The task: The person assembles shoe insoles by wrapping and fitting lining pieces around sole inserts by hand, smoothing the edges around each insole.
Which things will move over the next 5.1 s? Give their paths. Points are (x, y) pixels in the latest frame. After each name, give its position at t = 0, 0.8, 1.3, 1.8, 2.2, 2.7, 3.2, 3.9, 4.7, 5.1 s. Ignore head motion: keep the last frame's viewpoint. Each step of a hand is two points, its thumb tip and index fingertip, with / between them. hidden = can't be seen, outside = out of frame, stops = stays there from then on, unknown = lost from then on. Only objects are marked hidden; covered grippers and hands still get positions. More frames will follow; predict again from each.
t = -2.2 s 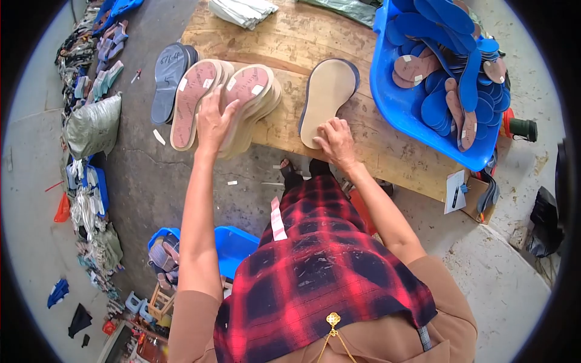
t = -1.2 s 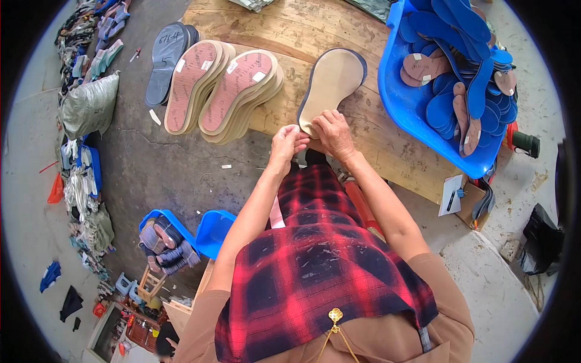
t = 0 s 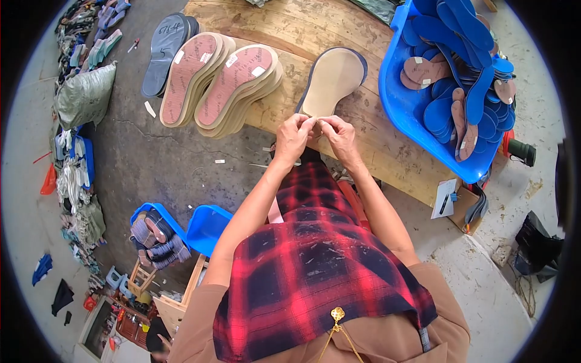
beige lining piece: (330, 85) (331, 84) (332, 84) (333, 83) (333, 84) (333, 83) (332, 84) (385, 34) (330, 99) (324, 104)
pink and blue sole insert: (477, 94) (477, 94) (477, 94) (477, 94) (477, 94) (477, 94) (477, 94) (477, 94) (483, 95) (486, 101)
left hand: (313, 119)/(311, 122) (308, 119)/(308, 122) (315, 130)/(311, 125) (315, 121)/(318, 124) (313, 123)/(315, 126) (314, 123)/(314, 126) (306, 130)/(305, 131) (339, 124)/(323, 93) (313, 139)/(312, 134) (300, 138)/(302, 136)
right hand: (323, 124)/(319, 122) (320, 124)/(318, 123) (324, 123)/(323, 124) (325, 123)/(324, 121) (322, 127)/(321, 124) (325, 127)/(322, 124) (329, 118)/(328, 117) (425, 1)/(428, 0) (470, 117)/(488, 123) (483, 125)/(490, 120)

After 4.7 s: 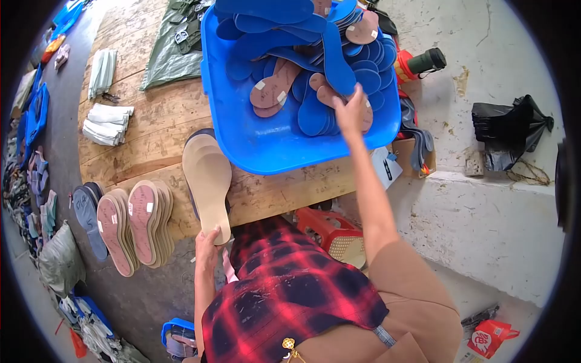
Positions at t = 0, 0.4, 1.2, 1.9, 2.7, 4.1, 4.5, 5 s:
beige lining piece: (210, 186) (210, 191) (206, 194) (207, 203) (202, 223) (153, 227) (149, 225) (149, 225)
pink and blue sole insert: (337, 60) (339, 66) (208, 200) (215, 207) (218, 231) (143, 218) stops
left hand: (217, 227)/(217, 222) (210, 232)/(212, 227) (208, 245)/(213, 237) (209, 251)/(215, 242) (207, 280)/(205, 268) (128, 236)/(119, 226) (201, 234)/(213, 239) (212, 230)/(213, 229)
right hand: (336, 95)/(359, 83) (349, 95)/(352, 83) (208, 212)/(205, 202) (211, 217)/(209, 208) (216, 233)/(202, 239) (212, 215)/(215, 207) (223, 226)/(225, 234) (353, 108)/(346, 111)

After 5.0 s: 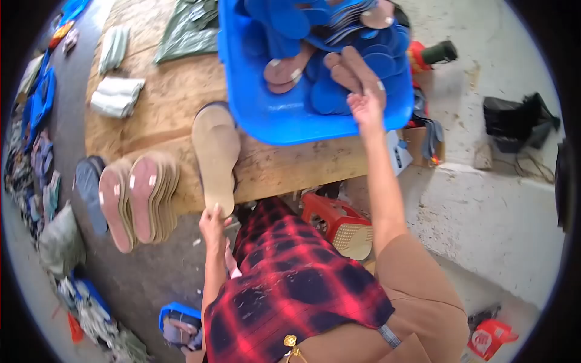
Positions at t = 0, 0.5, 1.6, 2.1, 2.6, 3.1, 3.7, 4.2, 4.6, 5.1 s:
pink and blue sole insert: (364, 74) (366, 65) (212, 176) (205, 178) (209, 231) (201, 268) (164, 236) (214, 231) (244, 235) hidden
beige lining piece: (217, 163) (215, 160) (204, 181) (196, 180) (192, 205) (180, 235) (151, 222) (214, 221) (246, 226) (242, 186)
beige lining piece: hidden hidden hidden hidden hidden hidden hidden (226, 240) (213, 256) (157, 263)
left hand: (218, 204)/(219, 203) (208, 206)/(203, 206) (212, 215)/(218, 205) (212, 213)/(212, 206) (209, 262)/(206, 250) (210, 268)/(207, 254) (169, 236)/(178, 220) (217, 243)/(221, 238) (198, 251)/(202, 251) (142, 262)/(146, 257)
right hand: (367, 89)/(359, 91) (387, 76)/(380, 71) (221, 155)/(219, 152) (240, 178)/(242, 184) (224, 205)/(207, 211) (215, 221)/(192, 231) (190, 246)/(185, 221) (215, 223)/(220, 196) (237, 216)/(228, 215) (259, 184)/(247, 175)

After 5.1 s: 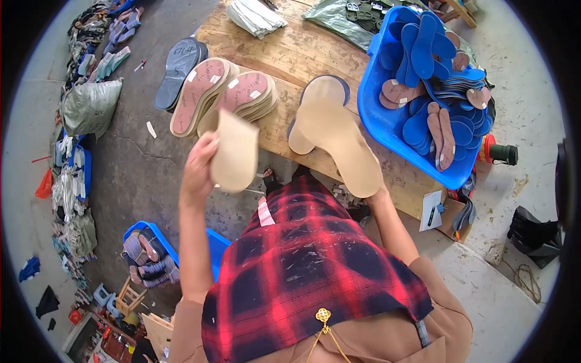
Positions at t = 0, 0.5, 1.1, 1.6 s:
pink and blue sole insert: hidden hidden (296, 152) (244, 95)
beige lining piece: (340, 145) (371, 156) (298, 123) (255, 98)
beige lining piece: (233, 150) (316, 118) (326, 103) (326, 103)
left hand: (216, 141)/(224, 139) (294, 130)/(291, 132) (288, 155)/(285, 150) (259, 112)/(250, 110)
right hand: (356, 151)/(348, 141) (379, 173)/(374, 160) (319, 137)/(309, 136) (388, 152)/(382, 152)

